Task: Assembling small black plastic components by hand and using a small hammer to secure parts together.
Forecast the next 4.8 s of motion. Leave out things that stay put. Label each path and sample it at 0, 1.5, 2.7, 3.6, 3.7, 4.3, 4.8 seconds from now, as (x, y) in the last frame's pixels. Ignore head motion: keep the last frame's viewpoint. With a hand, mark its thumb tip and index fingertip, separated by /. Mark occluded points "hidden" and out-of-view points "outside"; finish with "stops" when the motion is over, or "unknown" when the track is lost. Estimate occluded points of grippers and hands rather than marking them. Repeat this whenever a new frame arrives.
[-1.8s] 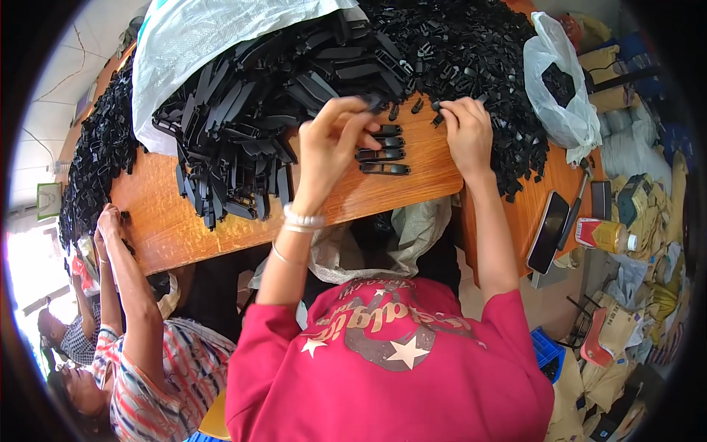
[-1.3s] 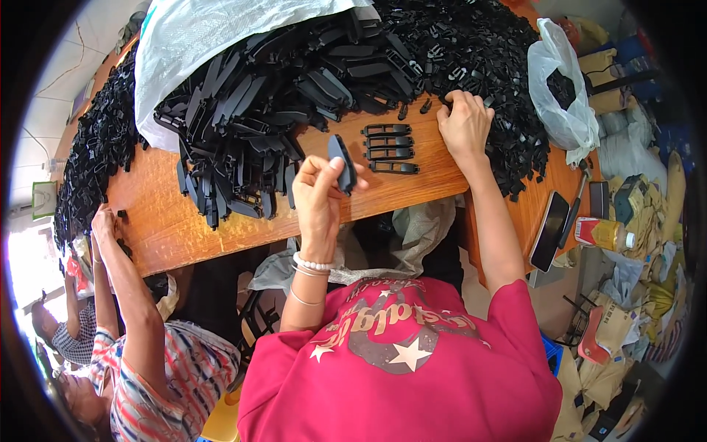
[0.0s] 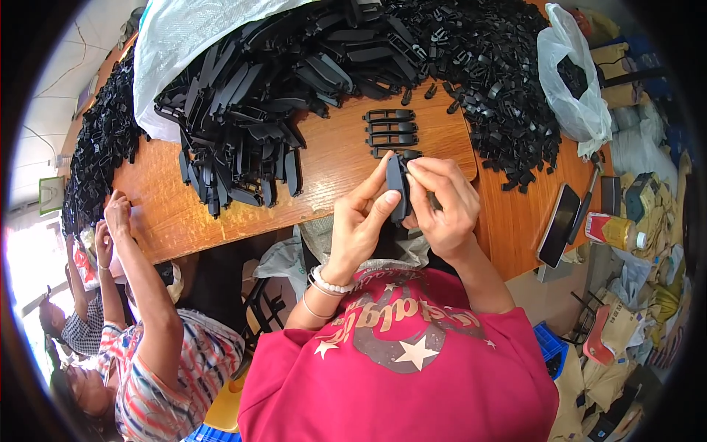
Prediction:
long black plastic piece: (398, 188) (398, 155) stops
long black plastic piece: hidden hidden (392, 209) (386, 232) (398, 197) (402, 166) (402, 166)
long black plastic piece: hidden hidden hidden hidden hidden (389, 77) (307, 103)
small black plastic clip: hidden (446, 87) (409, 178) hidden hidden hidden hidden
small black plastic clip: hidden hidden hidden hidden hidden (458, 94) (439, 121)
left hand: (394, 188)/(384, 150) (376, 63)/(369, 50) (410, 216)/(395, 165) (383, 210)/(391, 221) (374, 175)/(371, 177) (366, 86)/(371, 81) (296, 100)/(311, 103)
right hand: (412, 177)/(415, 164) (446, 87)/(449, 85) (415, 188)/(422, 179) (406, 213)/(400, 196) (417, 199)/(416, 184) (462, 108)/(462, 107) (448, 87)/(451, 86)

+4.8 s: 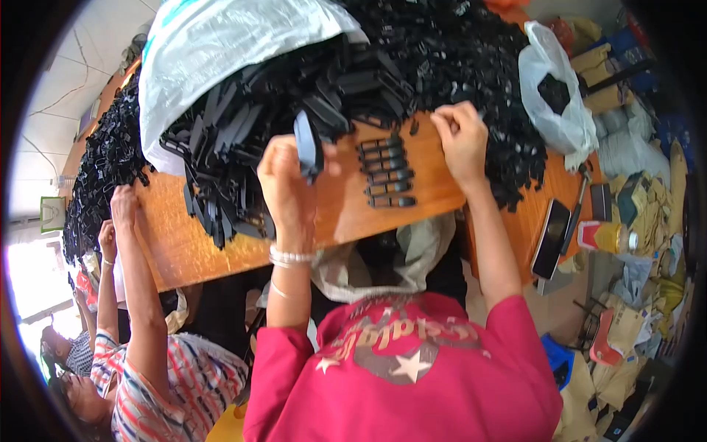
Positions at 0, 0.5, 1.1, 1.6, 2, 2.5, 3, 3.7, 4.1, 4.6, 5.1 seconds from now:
long black plastic piece: (308, 146) (386, 232) (387, 248) (400, 215) (401, 204) stops
long black plastic piece: hidden hidden hidden hidden hidden (382, 114) (393, 204) (402, 242) (401, 256) stops
small black plastic clip: (429, 152) (398, 201) (396, 212) hidden hidden hidden hidden hidden hidden hidden hidden
small black plastic clip: hidden hidden hidden hidden hidden (451, 120) (447, 168) (427, 216) (421, 225) (411, 238) (409, 236)
left hand: (297, 139)/(311, 142) (379, 233)/(385, 192) (388, 250)/(392, 217) (372, 195)/(369, 192) (370, 126)/(372, 123) (374, 113)/(376, 106) (375, 192)/(385, 181) (394, 238)/(398, 220) (393, 243)/(393, 236) (400, 249)/(396, 217) (405, 255)/(398, 221)
right hand: (437, 117)/(440, 117) (404, 209)/(411, 198) (405, 240)/(402, 225) (417, 218)/(418, 206) (440, 180)/(443, 173) (450, 128)/(453, 122) (452, 169)/(448, 158) (426, 221)/(417, 206) (421, 233)/(418, 219) (416, 245)/(419, 238) (422, 260)/(415, 238)

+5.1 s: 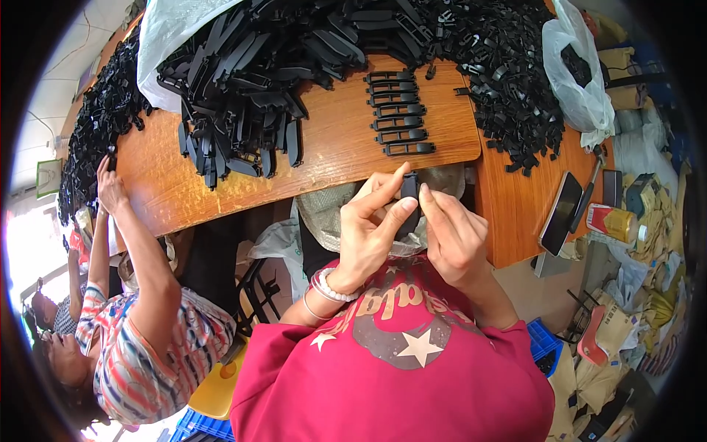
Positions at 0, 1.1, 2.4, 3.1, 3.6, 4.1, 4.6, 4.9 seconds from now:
small hammer: (590, 187) (595, 185) (458, 172) (450, 141) (444, 127) (430, 118) (427, 99) (424, 92)
long black plastic piece: (409, 204) (413, 160) stops
left hand: (412, 203)/(407, 165) (395, 170)/(398, 154) (391, 180)/(400, 162) (397, 174)/(397, 165) (420, 176)/(403, 117) (419, 171)/(404, 119) (430, 169)/(395, 96) unknown
right hand: (430, 211)/(426, 184) (585, 189)/(595, 193) (465, 217)/(469, 179) (459, 190)/(461, 151) (460, 176)/(461, 139) (449, 163)/(447, 125) (447, 148)/(446, 110) (442, 133)/(439, 97)

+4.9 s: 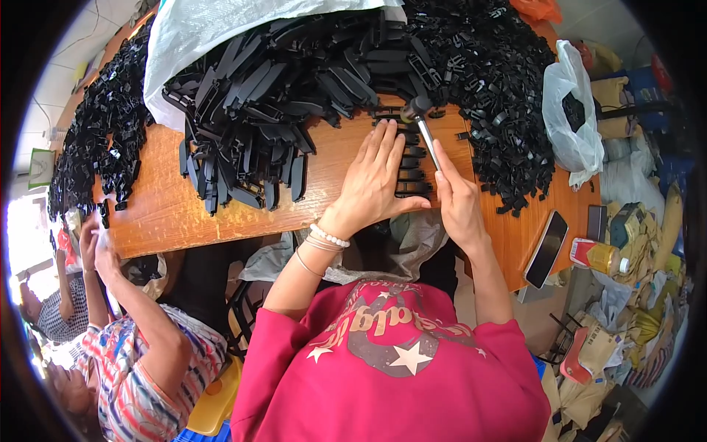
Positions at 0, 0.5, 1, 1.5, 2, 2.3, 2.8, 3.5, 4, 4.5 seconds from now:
small hammer: (429, 139) (445, 131) (536, 184) (572, 218) stops
long black plastic piece: (392, 112) (392, 112) (392, 112) (392, 112) (400, 111) (401, 114) (361, 161) (395, 193) stops
long black plastic piece: (404, 126) (404, 126) (404, 126) (404, 126) (404, 126) (410, 125) (376, 164) (392, 184) stops
long black plastic piece: (410, 139) (410, 139) (410, 139) (410, 139) (410, 139) (412, 137) (388, 166) stops
long black plastic piece: (412, 151) (412, 151) (412, 151) (412, 151) (412, 151) (413, 149) (400, 168) (390, 159) stops
long black plastic piece: (409, 162) (409, 162) (409, 162) (409, 162) (409, 162) (410, 161) (411, 172) (392, 146) stops
long black plastic piece: (410, 175) (410, 175) (410, 175) (410, 175) (410, 175) (409, 173) (423, 171) (389, 135) stops
long black plastic piece: (413, 188) (413, 188) (413, 188) (413, 188) (413, 188) (411, 187) (435, 171) (387, 123) stops
long black plastic piece: (412, 199) (412, 199) (412, 199) (412, 199) (412, 199) (408, 198) (445, 170) (385, 113) stops
right hand: (439, 174)/(440, 139) (454, 170)/(457, 136) (526, 207)/(539, 182) (563, 225)/(572, 219) (535, 211)/(540, 199) (396, 227)/(404, 206) (424, 180)/(441, 164) (410, 121)/(399, 107) (445, 153)/(441, 142) (411, 204)/(410, 197)

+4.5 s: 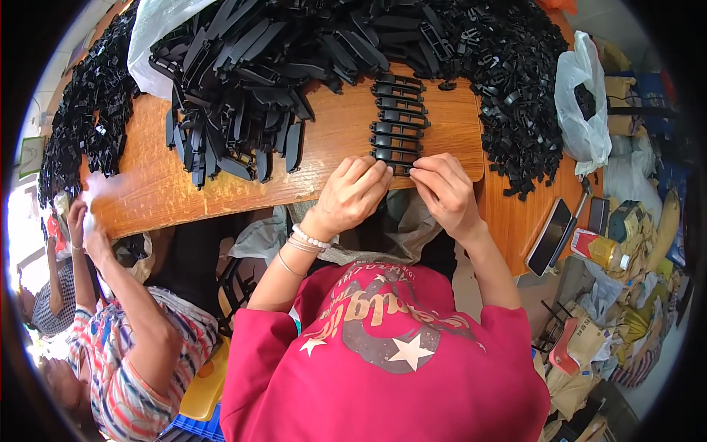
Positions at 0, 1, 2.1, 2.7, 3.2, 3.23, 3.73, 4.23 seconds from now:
small black plastic clip: hidden hidden (437, 79) (435, 88) (423, 146) (423, 146) hidden hidden
left hand: (383, 184)/(388, 169) (385, 186)/(387, 172) (392, 188)/(390, 172) (395, 192)/(392, 173) stops
right hand: (417, 181)/(417, 173) (431, 141)/(434, 140) (436, 84)/(440, 76) (445, 90)/(445, 89) (422, 147)/(426, 145) (421, 146)/(426, 145) (410, 142)/(421, 142) (439, 77)/(442, 69)

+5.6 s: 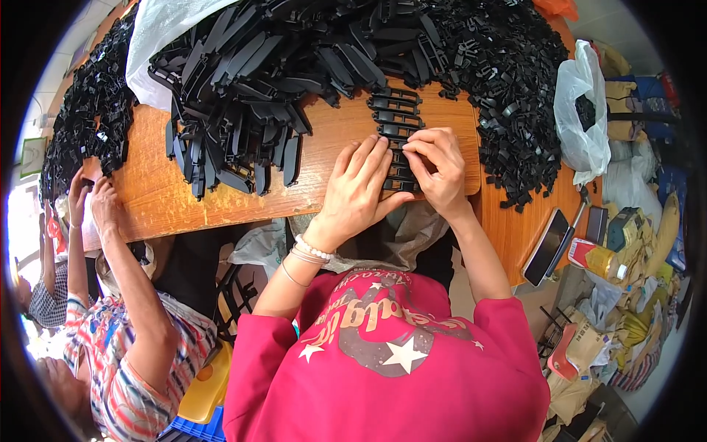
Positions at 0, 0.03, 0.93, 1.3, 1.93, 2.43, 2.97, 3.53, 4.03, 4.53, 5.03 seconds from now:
small black plastic clip: hidden hidden hidden hidden (442, 103) (415, 130) (408, 130) hidden hidden hidden hidden
small black plastic clip: hidden hidden hidden hidden hidden hidden hidden (445, 90) (439, 103) (438, 114) (413, 119)
left hand: (406, 196)/(389, 152) (406, 196)/(389, 152) (402, 193)/(387, 153) (401, 193)/(388, 154) (418, 186)/(401, 140) (417, 185)/(401, 141) (414, 182)/(404, 141) (421, 188)/(401, 133) stops
right hand: (408, 153)/(410, 149) (408, 153)/(410, 149) (411, 155)/(407, 144) (410, 157)/(405, 144) (449, 108)/(450, 101) (421, 135)/(425, 131) (418, 138)/(418, 132) (452, 94)/(454, 92) (462, 103)/(455, 92) (450, 110)/(446, 102) (422, 123)/(425, 117)

